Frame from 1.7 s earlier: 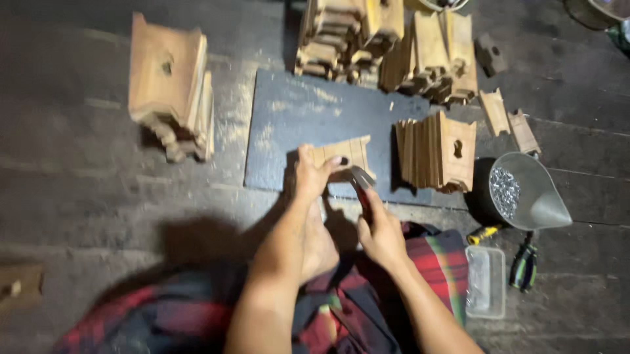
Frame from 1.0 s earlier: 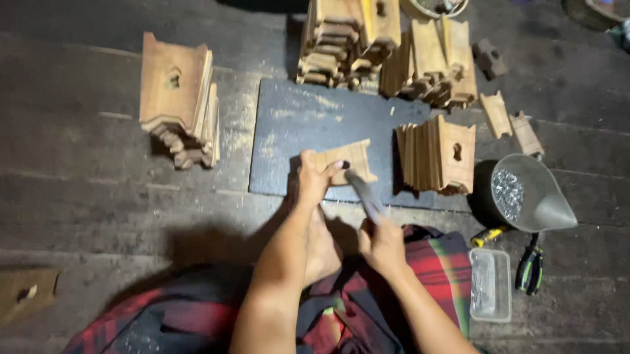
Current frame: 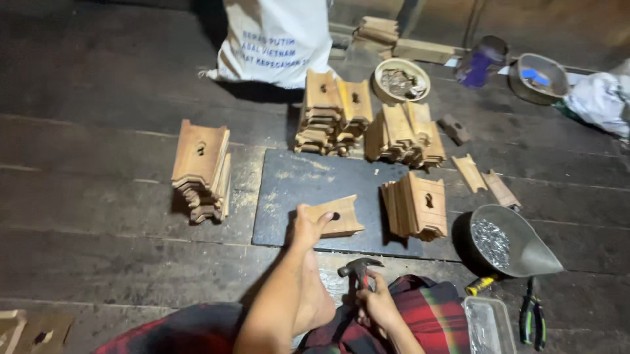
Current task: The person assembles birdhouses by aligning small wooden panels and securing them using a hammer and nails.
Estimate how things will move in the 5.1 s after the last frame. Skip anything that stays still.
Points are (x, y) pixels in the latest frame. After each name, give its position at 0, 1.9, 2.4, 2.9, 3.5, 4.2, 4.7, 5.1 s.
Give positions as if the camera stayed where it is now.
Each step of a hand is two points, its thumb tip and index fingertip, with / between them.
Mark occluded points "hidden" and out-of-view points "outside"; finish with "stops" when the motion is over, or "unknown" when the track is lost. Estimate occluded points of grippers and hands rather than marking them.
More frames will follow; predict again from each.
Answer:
partly assembled wooden birdhouse with keyhole opening: (333, 216) hidden hidden hidden (366, 252) (344, 214) (321, 220) (323, 222)
plain wooden side panel: (417, 118) (417, 118) (401, 110) (370, 119) (292, 223) (301, 235) (304, 241) (312, 243)
left hand: (331, 214)/(310, 209) (447, 121)/(447, 98) (434, 126)/(430, 104) (412, 128)/(401, 87) (296, 215)/(286, 220) (301, 243)/(298, 234) (305, 243)/(297, 217) (305, 244)/(301, 221)

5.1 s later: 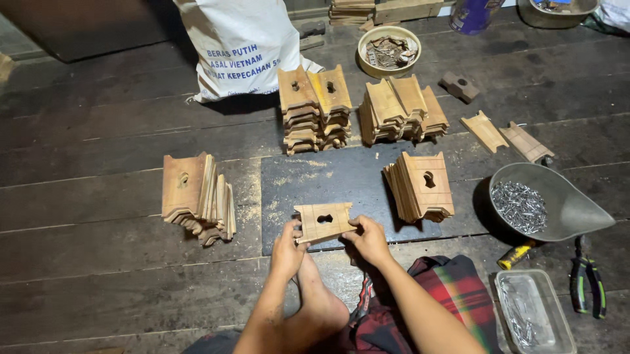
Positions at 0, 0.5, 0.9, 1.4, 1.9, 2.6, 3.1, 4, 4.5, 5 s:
left hand: (309, 246)/(300, 225) (308, 245)/(305, 232) (306, 245)/(302, 235) (305, 245)/(300, 238) (325, 241)/(327, 223) stops
right hand: (343, 235)/(349, 223) (351, 237)/(354, 227) (352, 236)/(354, 228) (351, 237)/(353, 229) (351, 237)/(354, 229) (352, 237)/(356, 228) (352, 237)/(357, 229) (528, 307)/(530, 295) (513, 309)/(514, 306) (513, 301)/(520, 311)

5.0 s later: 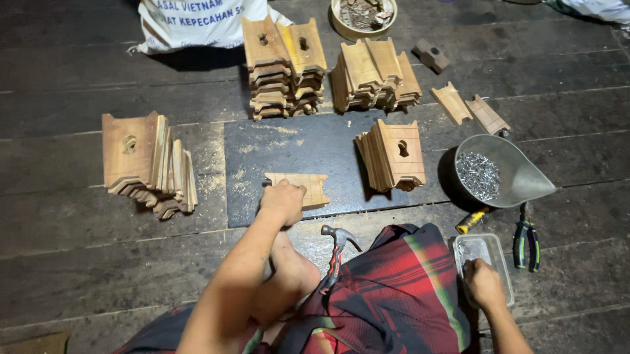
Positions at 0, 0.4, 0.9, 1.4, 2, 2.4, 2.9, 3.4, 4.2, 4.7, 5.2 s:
claw hammer with red and black handle: (336, 257) (336, 257) (336, 257) (336, 257) (336, 257) (336, 257) (336, 257) (335, 255) (343, 213) (355, 211) (348, 217)
right hand: (467, 263)/(472, 271) (476, 261)/(480, 263) (372, 218)/(365, 213) (322, 200)/(324, 190) (322, 201)/(323, 190) (321, 201)/(322, 190) (316, 202)/(319, 195) (321, 262)/(344, 251) (338, 227)/(338, 193) (345, 226)/(353, 196) (341, 227)/(345, 205)

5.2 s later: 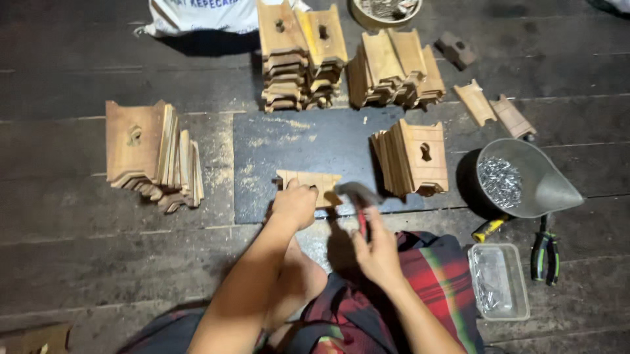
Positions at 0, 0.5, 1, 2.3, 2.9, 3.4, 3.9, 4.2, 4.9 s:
claw hammer with red and black handle: (362, 218) (352, 216) (365, 211) (353, 225) (348, 253) (335, 262) stops
left hand: (309, 204)/(311, 198) (310, 201)/(312, 194) (309, 203)/(311, 197) (305, 201)/(310, 197) (304, 200)/(316, 189) (280, 211)/(288, 193) (283, 211)/(283, 201) (285, 210)/(284, 207) (287, 213)/(285, 209)
right hand: (355, 230)/(360, 207) (353, 230)/(353, 207) (361, 227)/(368, 210) (351, 241)/(357, 217) (343, 264)/(343, 241) (506, 270)/(507, 261) (474, 270)/(478, 271) (482, 270)/(488, 272) (414, 220)/(414, 215)

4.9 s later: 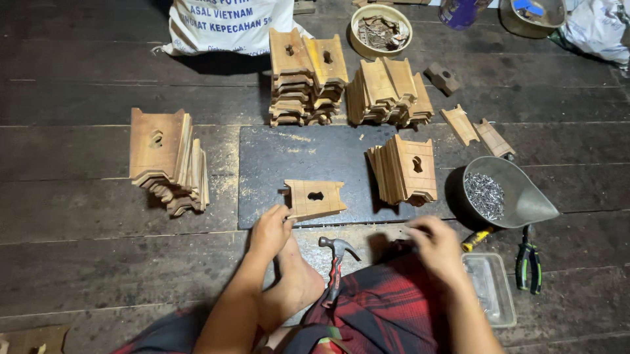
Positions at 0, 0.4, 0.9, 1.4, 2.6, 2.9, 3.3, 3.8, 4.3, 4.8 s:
claw hammer with red and black handle: (335, 270) (335, 270) (335, 270) (335, 270) (333, 268) (337, 263) (341, 237) (326, 233) (340, 229) (337, 231)
left hand: (292, 222)/(290, 218) (294, 221)/(291, 218) (294, 221)/(292, 216) (295, 221)/(291, 217) (294, 221)/(294, 213) (301, 215)/(304, 212) (303, 215)/(303, 212) (300, 216)/(302, 214) (295, 221)/(294, 213) (297, 220)/(291, 220)
right hand: (410, 230)/(410, 226) (326, 219)/(327, 204) (320, 213)/(324, 198) (310, 213)/(309, 203) (334, 242)/(347, 243) (330, 270)/(341, 259) (334, 250)/(342, 224) (321, 247)/(325, 222) (331, 245)/(340, 217) (328, 245)/(335, 222)

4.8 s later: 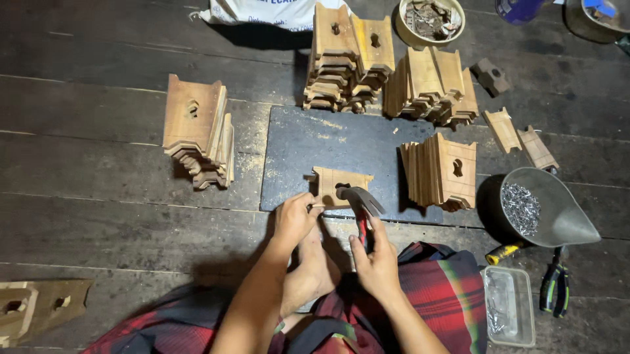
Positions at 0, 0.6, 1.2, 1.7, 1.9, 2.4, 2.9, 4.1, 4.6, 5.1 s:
claw hammer with red and black handle: (362, 224) (357, 223) (352, 222) (372, 221) (377, 214) (367, 221) (362, 222) (351, 272) stops
left hand: (320, 207)/(314, 206) (320, 206)/(313, 207) (316, 209)/(313, 209) (317, 207)/(313, 209) (317, 204)/(312, 209) (319, 203)/(310, 210) (319, 200)/(310, 209) (336, 180)/(310, 164) (339, 179)/(317, 170) (341, 179)/(318, 172)
right hand: (353, 238)/(362, 214) (352, 236)/(359, 210) (351, 237)/(356, 213) (359, 231)/(374, 211) (361, 232)/(368, 220) (358, 235)/(366, 212) (357, 234)/(360, 215) (428, 280)/(429, 266) (470, 290)/(475, 288) (483, 294)/(483, 292)

